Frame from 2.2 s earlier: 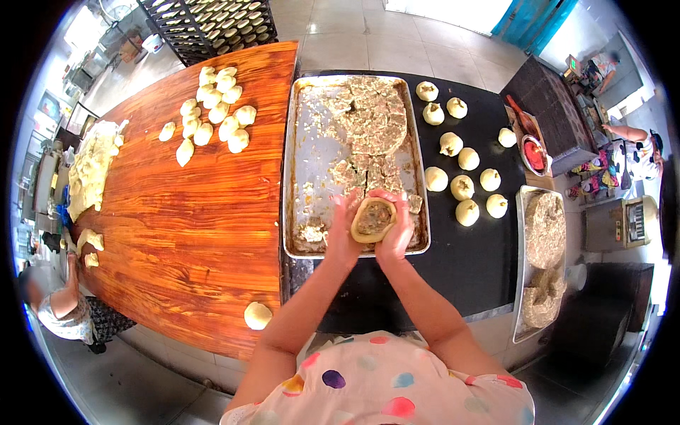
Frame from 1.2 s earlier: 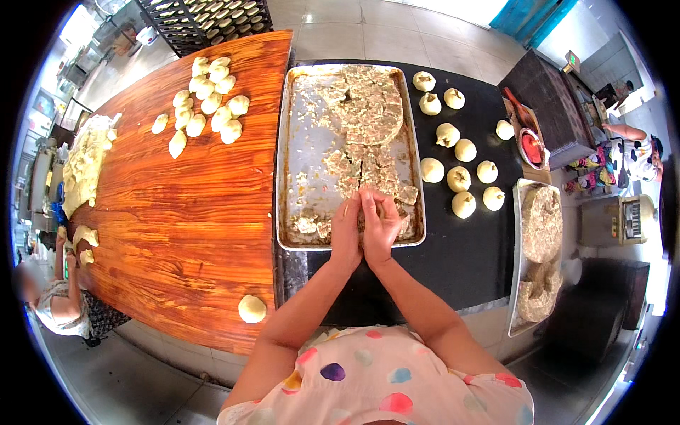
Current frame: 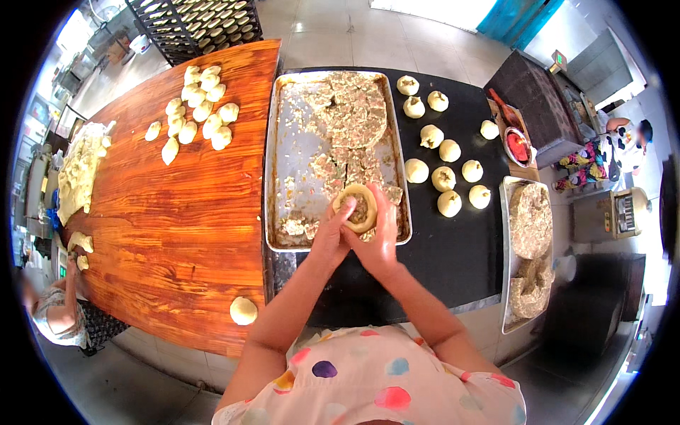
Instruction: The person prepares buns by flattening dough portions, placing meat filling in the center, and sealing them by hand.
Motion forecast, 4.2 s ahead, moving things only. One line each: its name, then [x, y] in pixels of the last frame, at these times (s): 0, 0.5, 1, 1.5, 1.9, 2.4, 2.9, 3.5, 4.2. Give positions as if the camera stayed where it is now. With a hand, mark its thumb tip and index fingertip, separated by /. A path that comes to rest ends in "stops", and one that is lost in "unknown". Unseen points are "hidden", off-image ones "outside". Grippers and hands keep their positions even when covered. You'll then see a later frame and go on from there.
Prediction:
meat-filled dough bun: [356, 208] [380, 237] [392, 236] [389, 230] [390, 232] [406, 243] [394, 251] [392, 254] [392, 248]
left hand: [348, 199]/[358, 188] [387, 236]/[389, 208] [401, 232]/[402, 209] [385, 209]/[394, 202] [392, 225]/[400, 213] [391, 223]/[406, 216] [374, 201]/[401, 196] [370, 206]/[407, 205] [384, 204]/[419, 213]
right hand: [341, 231]/[374, 184] [364, 251]/[379, 201] [373, 244]/[389, 206] [373, 248]/[392, 192] [371, 252]/[390, 199] [378, 246]/[393, 216] [374, 258]/[388, 213] [375, 243]/[387, 231] [388, 246]/[389, 229]

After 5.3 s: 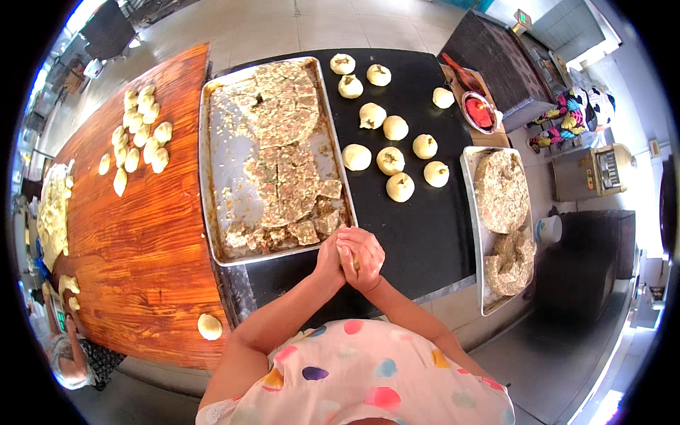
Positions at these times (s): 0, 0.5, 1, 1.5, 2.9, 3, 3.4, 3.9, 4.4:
meat-filled dough bun: [350, 258] [444, 114] [430, 123] stops
round dough bun: [209, 326] [209, 326] [213, 327] [349, 281] [370, 283] [371, 283] [374, 279] [271, 276] [248, 299]
left hand: [337, 223]/[357, 224] [257, 247]/[260, 243] [207, 324]/[209, 328] [338, 281]/[339, 284] [294, 292]/[300, 293] [294, 292]/[301, 293] [309, 288]/[316, 290] [258, 270]/[270, 262] [234, 294]/[246, 287]
right hand: [346, 243]/[345, 240] [457, 111]/[454, 107] [433, 159]/[429, 154] [377, 254]/[375, 247] [339, 256]/[358, 239] [348, 258]/[367, 241] [377, 278]/[386, 279] [275, 248]/[273, 236] [267, 170]/[259, 164]

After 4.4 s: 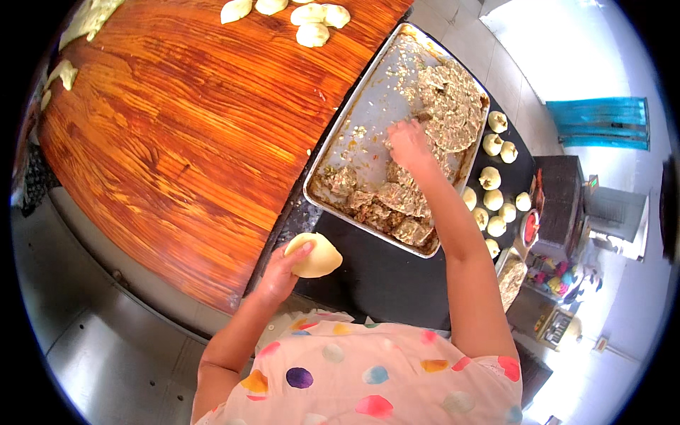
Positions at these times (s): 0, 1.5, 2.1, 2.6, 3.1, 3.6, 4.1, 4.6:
round dough bun: [313, 255] [445, 231] [479, 260] [467, 258] [467, 243] [468, 242] [470, 270] [476, 289]
left hand: [310, 244]/[316, 240] [412, 196]/[419, 194] [448, 229]/[447, 218] [440, 216]/[437, 209] [429, 187]/[429, 202] [418, 193]/[420, 193] [433, 208]/[429, 206] [436, 221]/[438, 222]
right hand: [398, 146]/[394, 133] [460, 221]/[449, 196] [457, 232]/[449, 220] [448, 223]/[436, 209] [444, 210]/[434, 205] [432, 211]/[439, 200] [455, 227]/[445, 215] [474, 248]/[461, 222]

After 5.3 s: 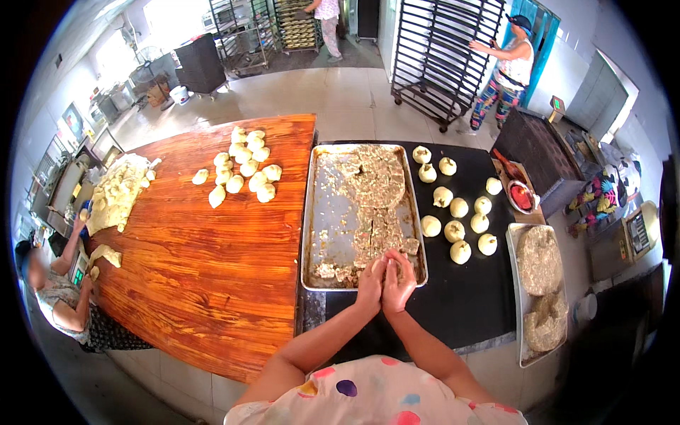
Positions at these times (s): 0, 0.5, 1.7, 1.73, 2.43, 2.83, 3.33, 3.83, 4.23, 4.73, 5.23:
round dough bun: [386, 276] [391, 273] [408, 279] [407, 280] [410, 286] [414, 279] [416, 273] [425, 272] [411, 277] stops
left hand: [382, 259]/[388, 256] [377, 257]/[397, 257] [411, 277]/[419, 262] [410, 272]/[418, 258] [412, 270]/[422, 263] [417, 279]/[423, 257] [409, 251]/[419, 248] [376, 231]/[415, 228] [391, 249]/[421, 251] [383, 251]/[412, 249] [385, 250]/[416, 249]
right hand: [390, 260]/[392, 252] [418, 256]/[396, 256] [391, 290]/[413, 255] [392, 285]/[414, 255] [392, 295]/[410, 258] [396, 285]/[418, 257] [416, 260]/[419, 247] [406, 269]/[418, 261] [402, 270]/[410, 264] [396, 273]/[410, 259] [391, 278]/[410, 264]

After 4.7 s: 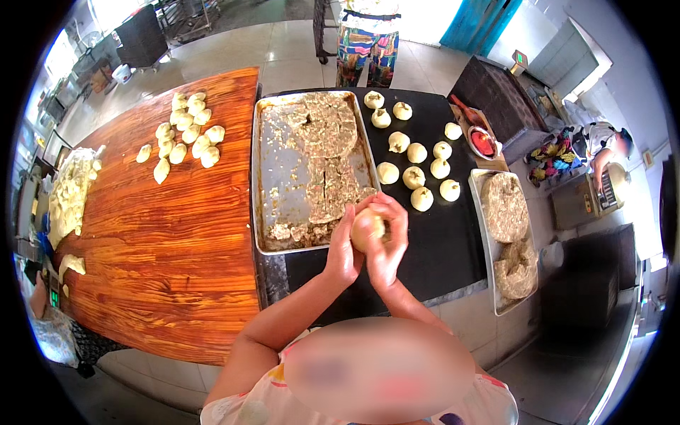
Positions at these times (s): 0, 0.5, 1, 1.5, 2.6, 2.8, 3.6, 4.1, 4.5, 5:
round dough bun: [368, 229] [366, 232] [368, 237] [369, 244] [383, 244] [384, 243] [440, 126] [423, 140] stops
left hand: [338, 205]/[370, 200] [339, 204]/[374, 200] [348, 207]/[383, 205] [347, 211]/[380, 206] [371, 215]/[395, 221] [376, 216]/[399, 224] [339, 228]/[348, 231] [226, 210]/[229, 209] [165, 197]/[162, 202] [167, 169]/[165, 179]
right hand: [354, 230]/[369, 213] [350, 236]/[370, 218] [364, 231]/[373, 216] [367, 231]/[373, 222] [367, 245]/[375, 218] [389, 226]/[383, 218] [448, 123]/[445, 120] [418, 176]/[415, 173] [298, 177]/[297, 172] [213, 158]/[226, 155]

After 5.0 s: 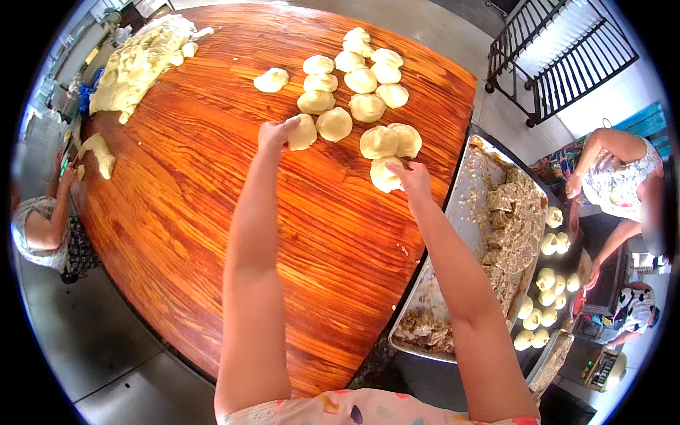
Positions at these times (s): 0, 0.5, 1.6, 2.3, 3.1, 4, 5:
pair of dough portions: [301, 132] [337, 121] [361, 336] [415, 377] [405, 376] stops
clump of dough portions: [389, 153] [391, 139] [411, 329] [432, 377] [428, 371] stops
flat dough portion: hidden hidden hidden hidden [435, 387] [465, 388] [474, 386]
left hand: [300, 125]/[286, 133] [342, 113]/[332, 110] [356, 335]/[363, 297] [408, 384]/[423, 370] [427, 392]/[439, 380] [433, 396]/[433, 390] [442, 404]/[441, 398]
right hand: [382, 164]/[394, 166] [403, 148]/[410, 144] [421, 342]/[424, 295] [434, 388]/[451, 375] [431, 395]/[444, 383] [482, 370]/[497, 364] [478, 379]/[496, 372]

